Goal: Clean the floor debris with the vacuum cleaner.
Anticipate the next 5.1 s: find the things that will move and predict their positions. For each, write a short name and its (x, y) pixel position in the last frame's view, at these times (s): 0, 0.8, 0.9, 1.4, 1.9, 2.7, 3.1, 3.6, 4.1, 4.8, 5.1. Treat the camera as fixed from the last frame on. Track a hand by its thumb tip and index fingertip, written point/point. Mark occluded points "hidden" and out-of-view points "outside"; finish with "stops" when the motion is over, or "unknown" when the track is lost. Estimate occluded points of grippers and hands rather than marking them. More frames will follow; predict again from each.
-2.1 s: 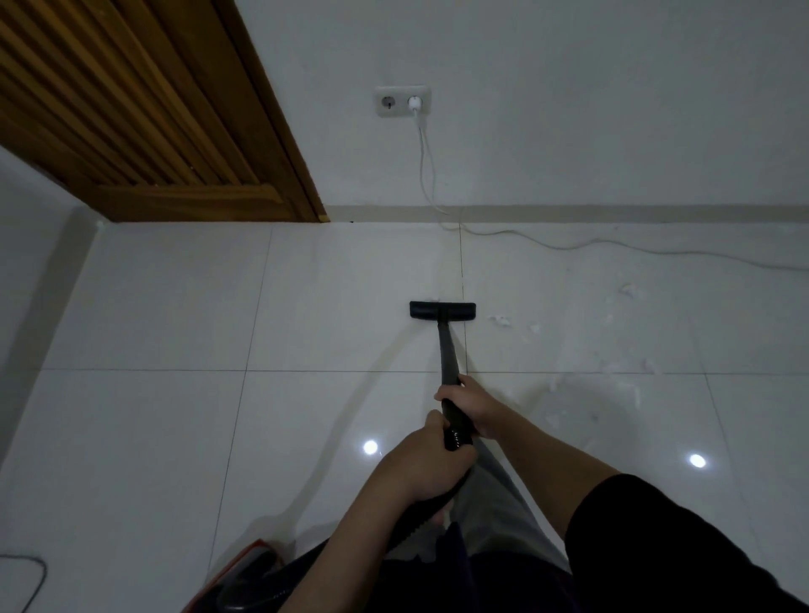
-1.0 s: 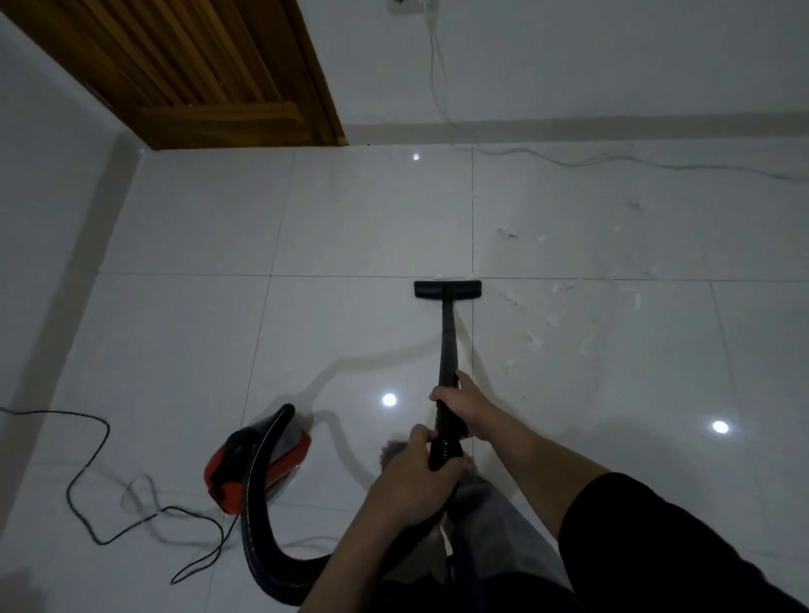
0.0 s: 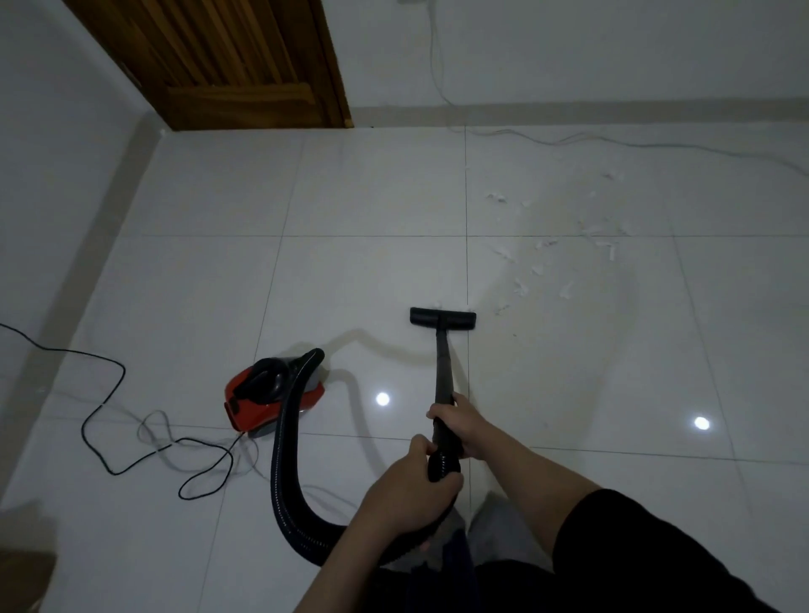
black vacuum wand with floor nozzle: (444, 364) (532, 510) (539, 525) (563, 599) (591, 610) (625, 433) (608, 356) (585, 277) (588, 207) (577, 154) (557, 129)
black ribbed vacuum hose: (301, 531) outside outside outside outside outside (526, 520) (490, 409) (525, 297) (531, 221) (500, 187)
red and black vacuum canister: (269, 393) (327, 488) (327, 495) (304, 522) (310, 528) (376, 446) (371, 403) (364, 362) (381, 324) (380, 295) (368, 285)
left hand: (458, 471)/(443, 455) outside outside outside outside (732, 580)/(688, 552) (689, 461)/(657, 447) (640, 349)/(612, 342) (637, 252)/(609, 253) (622, 183)/(603, 188) (592, 153)/(573, 160)
right hand: (427, 416)/(437, 405) (508, 555)/(508, 539) (511, 567)/(512, 548) outside/(526, 603) outside/(559, 602) (597, 479)/(594, 465) (586, 406)/(583, 398) (562, 329)/(564, 321) (565, 258)/(572, 252) (560, 204)/(564, 204) (541, 177)/(548, 179)

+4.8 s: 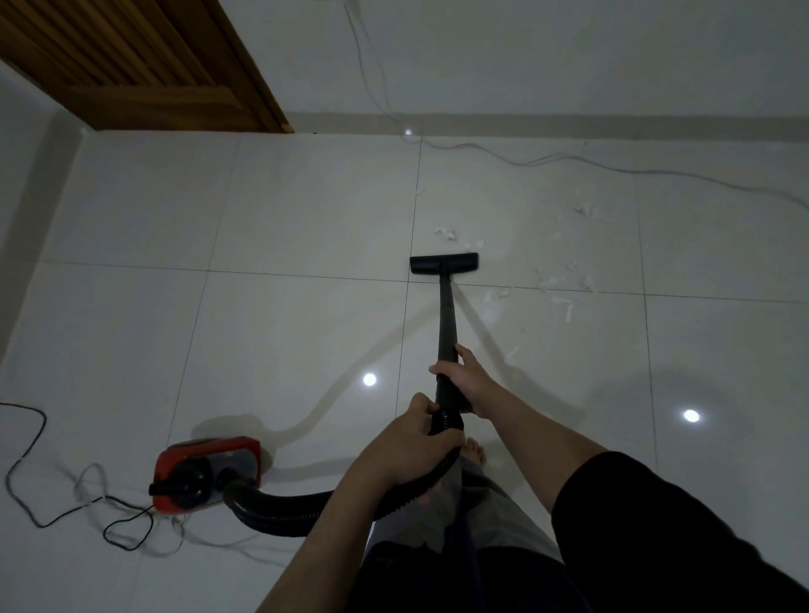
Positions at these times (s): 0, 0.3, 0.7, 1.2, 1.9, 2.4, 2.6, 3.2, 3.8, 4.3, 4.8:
black vacuum wand with floor nozzle: (447, 319) (432, 272) (428, 208) (434, 117) (433, 101) (423, 141) (411, 183) (407, 282) (425, 362) (392, 469) (376, 584)
black ribbed vacuum hose: (303, 513) (286, 434) (291, 342) (367, 208) (361, 184) (351, 231) (343, 288) (201, 475) (242, 592) outside outside
red and black vacuum canister: (206, 474) (200, 458) (202, 428) (226, 362) (227, 354) (216, 378) (216, 378) (200, 439) (219, 471) (198, 507) (188, 539)
left hand: (459, 428)/(444, 414) (434, 365)/(422, 354) (429, 279)/(417, 273) (427, 168)/(417, 166) (416, 145)/(409, 147) (409, 183)/(401, 186) (403, 234)/(392, 236) (399, 370)/(390, 363) (423, 476)/(411, 456) outside/(378, 578) outside
right hand: (430, 370)/(452, 346) (415, 324)/(439, 306) (411, 260)/(435, 248) (413, 174)/(436, 173) (408, 156)/(432, 155) (403, 196)/(428, 193) (395, 235)/(415, 234) (395, 330)/(419, 317) (407, 400)/(423, 379) (382, 489)/(393, 471) (369, 607)/(390, 562)

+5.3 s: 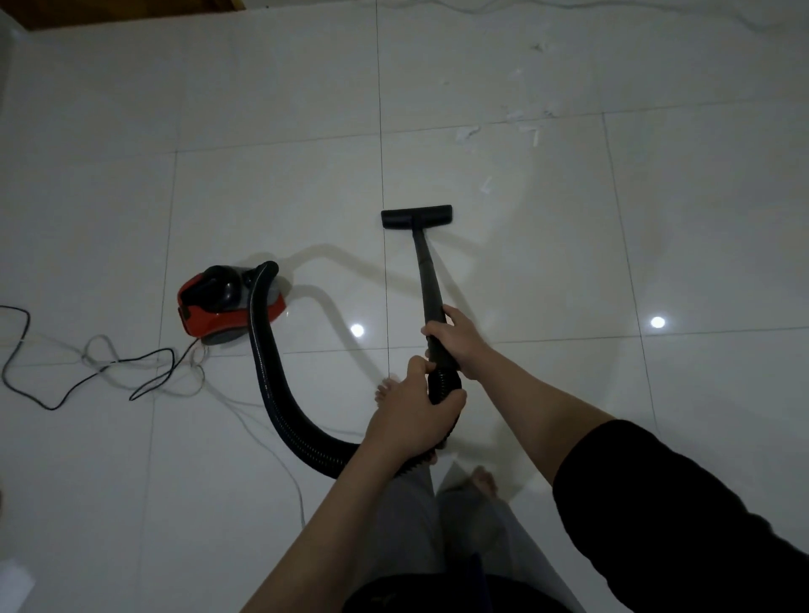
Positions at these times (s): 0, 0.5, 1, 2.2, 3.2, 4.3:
black vacuum wand with floor nozzle: (429, 278) (521, 356) (560, 320) (562, 78) outside outside
black ribbed vacuum hose: (301, 437) (383, 537) (435, 483) (480, 186) outside outside
red and black vacuum canister: (227, 303) (262, 338) (278, 328) (300, 231) (293, 154) (282, 101)
left hand: (463, 390)/(443, 373) (576, 501)/(549, 472) (631, 442)/(598, 423) (628, 127)/(599, 131) outside outside
right hand: (419, 330)/(434, 309) (504, 401)/(510, 374) (546, 363)/(544, 352) (544, 146)/(545, 145) outside/(506, 10) outside

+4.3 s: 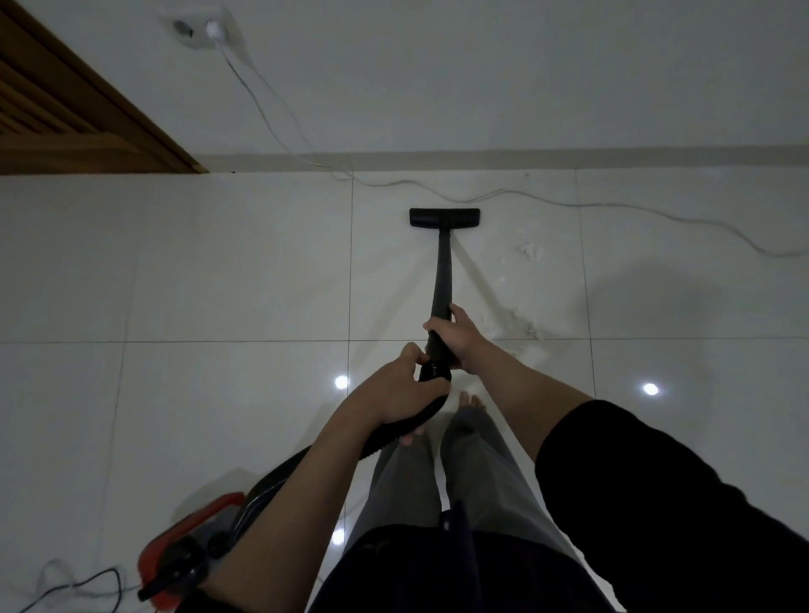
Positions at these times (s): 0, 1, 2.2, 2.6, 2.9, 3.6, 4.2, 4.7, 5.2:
black vacuum wand with floor nozzle: (444, 276) (433, 288) outside outside outside outside outside outside outside
black ribbed vacuum hose: (288, 471) (276, 489) outside outside outside outside outside outside outside
red and black vacuum canister: (190, 550) (172, 564) outside outside outside outside outside outside outside
left hand: (445, 383)/(429, 363) (438, 394)/(426, 381) outside outside outside outside outside outside outside
right hand: (424, 326)/(446, 306) (422, 335)/(442, 315) outside/(460, 586) outside outside outside outside outside outside

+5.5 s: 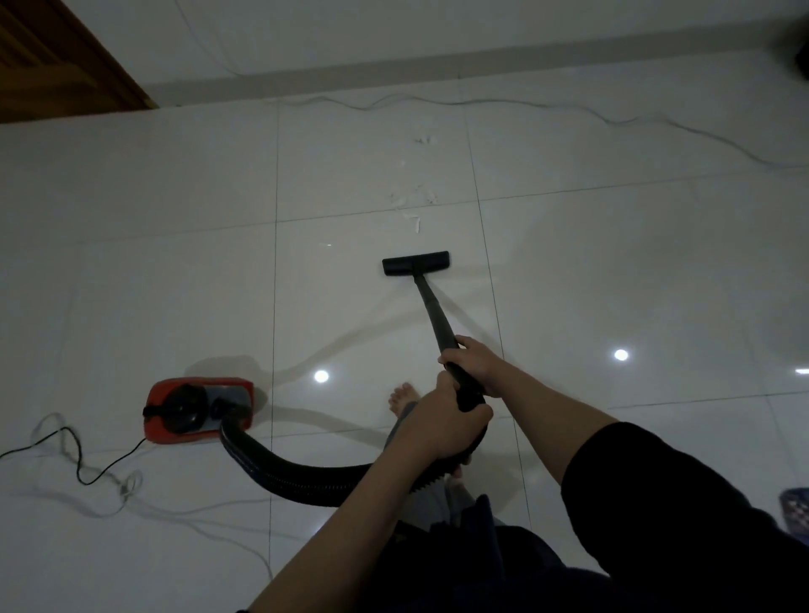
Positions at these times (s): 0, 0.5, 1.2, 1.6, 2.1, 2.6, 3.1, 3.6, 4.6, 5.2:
black vacuum wand with floor nozzle: (435, 313) (416, 206) (413, 104) (397, 68) (389, 43) (391, 13) outside (392, 5) outside (383, 56)
black ribbed vacuum hose: (303, 483) (285, 332) (311, 187) (286, 139) (273, 107) (286, 70) (297, 57) (290, 55) (303, 59) (254, 133)
red and black vacuum canister: (198, 409) (196, 297) (225, 174) (205, 137) (201, 105) (219, 60) (234, 48) (224, 48) (232, 50) (193, 122)
left hand: (484, 404)/(468, 392) (442, 261)/(429, 256) (429, 137)/(417, 141) (405, 92)/(394, 100) (389, 66)/(381, 73) (393, 36)/(385, 42) (399, 21)/(389, 27) (395, 19)/(387, 26) (401, 16)/(390, 27) (392, 73)/(383, 79)
right hand: (440, 360)/(446, 346) (417, 256)/(424, 252) (408, 158)/(423, 159) (390, 120)/(408, 125) (380, 95)/(399, 101) (384, 68)/(402, 72) (387, 50)/(405, 57) (386, 63)/(404, 69) (389, 53)/(405, 56) (383, 110)/(399, 113)

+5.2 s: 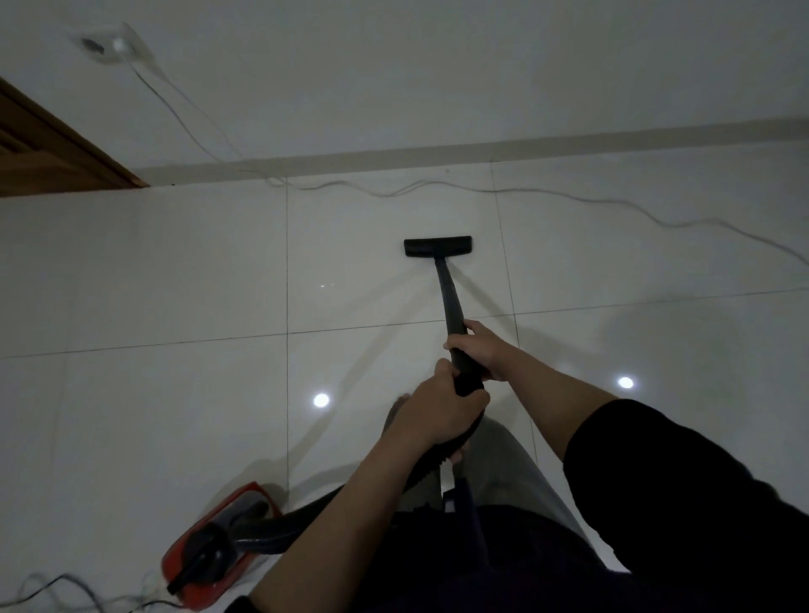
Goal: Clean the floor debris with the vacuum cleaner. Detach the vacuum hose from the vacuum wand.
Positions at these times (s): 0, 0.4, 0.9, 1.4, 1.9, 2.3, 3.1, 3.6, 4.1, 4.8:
black vacuum wand with floor nozzle: (450, 298) (485, 428) (497, 592) outside outside outside outside outside outside outside
black ribbed vacuum hose: (301, 521) outside outside outside outside outside outside outside outside outside
red and black vacuum canister: (217, 543) outside outside outside outside outside outside outside outside outside
left hand: (481, 392)/(463, 380) (542, 579)/(514, 556) outside outside outside outside outside outside outside outside
right hand: (444, 346)/(457, 326) (478, 476)/(489, 433) outside/(495, 567) outside outside outside outside outside outside outside

